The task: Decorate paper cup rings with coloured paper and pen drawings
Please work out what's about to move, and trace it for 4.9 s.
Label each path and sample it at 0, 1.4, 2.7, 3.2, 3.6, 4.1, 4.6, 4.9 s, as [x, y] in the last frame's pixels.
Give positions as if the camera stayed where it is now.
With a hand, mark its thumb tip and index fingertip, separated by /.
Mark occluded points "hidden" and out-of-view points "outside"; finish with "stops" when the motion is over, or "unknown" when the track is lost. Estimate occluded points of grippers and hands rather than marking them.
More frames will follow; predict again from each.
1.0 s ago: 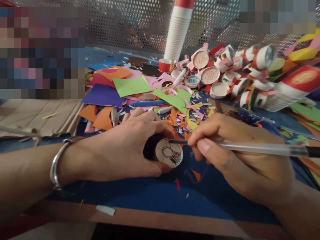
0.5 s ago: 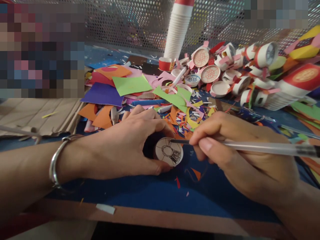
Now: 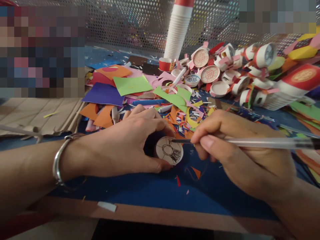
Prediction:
clear pen with black cap: [253, 143] [243, 152] [245, 148] [248, 154] [245, 153] [244, 154] [245, 157] [246, 158]
right hand: [201, 137]/[197, 149] [197, 141]/[188, 149] [197, 139]/[192, 150] [198, 142]/[192, 153] [196, 143]/[190, 152] [196, 143]/[190, 153] [195, 146]/[189, 155] [194, 145]/[189, 156]

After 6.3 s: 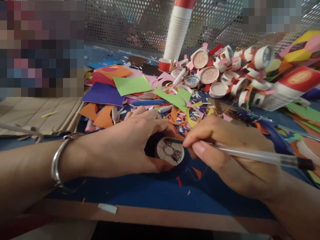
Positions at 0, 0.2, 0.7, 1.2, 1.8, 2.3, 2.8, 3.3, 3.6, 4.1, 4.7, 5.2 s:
clear pen with black cap: [240, 152] [242, 154] [245, 157] [240, 154] [246, 154] [249, 155] [247, 155] [249, 154] [249, 149] [248, 153] [248, 157] [246, 153]
right hand: [196, 142]/[191, 153] [195, 143]/[191, 154] [195, 142]/[190, 152] [197, 143]/[189, 152] [199, 142]/[193, 152] [198, 142]/[194, 153] [200, 142]/[196, 153] [199, 145]/[197, 156] [200, 141]/[197, 152] [201, 142]/[197, 152] [200, 146]/[195, 157] [198, 141]/[193, 153]

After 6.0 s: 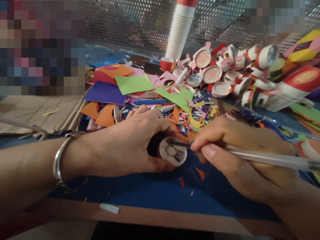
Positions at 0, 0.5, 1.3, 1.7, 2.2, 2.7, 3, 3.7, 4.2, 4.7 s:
cut paper cup base with wheel drawing: [173, 151] [173, 151] [172, 151] [172, 151] [171, 151] [172, 151] [171, 151] [171, 150] [159, 141] [160, 141]
clear pen with black cap: [253, 155] [255, 159] [248, 159] [245, 158] [237, 154] [242, 157] [235, 154] [247, 154] [306, 150] outside
left hand: [171, 165]/[177, 142] [173, 166]/[177, 142] [171, 164]/[174, 142] [171, 165]/[173, 142] [171, 166]/[173, 142] [171, 166]/[174, 142] [171, 166]/[174, 142] [170, 165]/[173, 140] [147, 151]/[176, 132] [162, 152]/[165, 124]
right hand: [204, 144]/[199, 157] [205, 146]/[198, 158] [199, 145]/[190, 153] [200, 146]/[190, 153] [202, 147]/[192, 154] [203, 146]/[192, 153] [200, 145]/[189, 152] [205, 146]/[196, 152] [234, 139]/[221, 146] [237, 142]/[226, 144]

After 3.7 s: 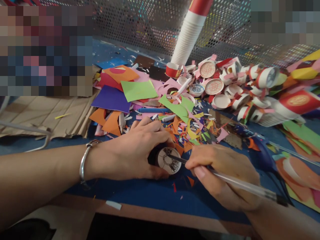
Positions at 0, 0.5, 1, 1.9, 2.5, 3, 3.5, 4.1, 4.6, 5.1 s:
cut paper cup base with wheel drawing: [169, 160] [160, 151] [161, 151] [164, 155] stops
clear pen with black cap: [228, 178] [271, 180] [277, 188] [217, 172] [209, 168] [211, 170] [210, 169] [212, 169] [215, 171] [215, 172]
left hand: [167, 173]/[172, 150] [148, 160]/[174, 145] [162, 161]/[166, 137] [161, 161]/[170, 143] [161, 162]/[168, 147] [162, 162]/[167, 147] [162, 161]/[166, 147] [159, 162]/[166, 149] [159, 161]/[162, 147] [160, 162]/[162, 149]
right hand: [198, 164]/[190, 170] [222, 161]/[210, 165] [223, 164]/[214, 167] [192, 161]/[183, 166] [188, 159]/[179, 163] [191, 159]/[182, 164] [191, 160]/[182, 165] [193, 159]/[183, 162] [193, 159]/[184, 164] [194, 160]/[185, 165]

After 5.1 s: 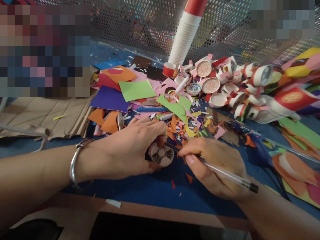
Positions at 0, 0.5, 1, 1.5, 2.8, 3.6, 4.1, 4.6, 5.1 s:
clear pen with black cap: [211, 167] [214, 168] [214, 167] [208, 167] [201, 169] [206, 171] [204, 170] stops
right hand: [191, 156]/[182, 161] [193, 157]/[183, 161] [192, 156]/[182, 160] [187, 157]/[178, 162] [183, 158]/[175, 164] [184, 159]/[175, 165] [184, 157]/[175, 164] stops

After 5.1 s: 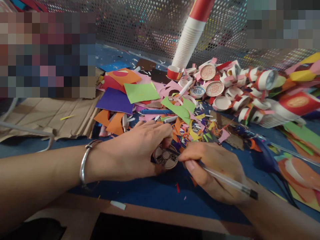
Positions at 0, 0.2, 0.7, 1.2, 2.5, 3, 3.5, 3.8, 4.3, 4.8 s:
clear pen with black cap: [211, 172] [216, 175] [214, 176] [218, 176] [218, 175] [218, 176] [217, 176] [216, 175] [218, 171] [220, 175]

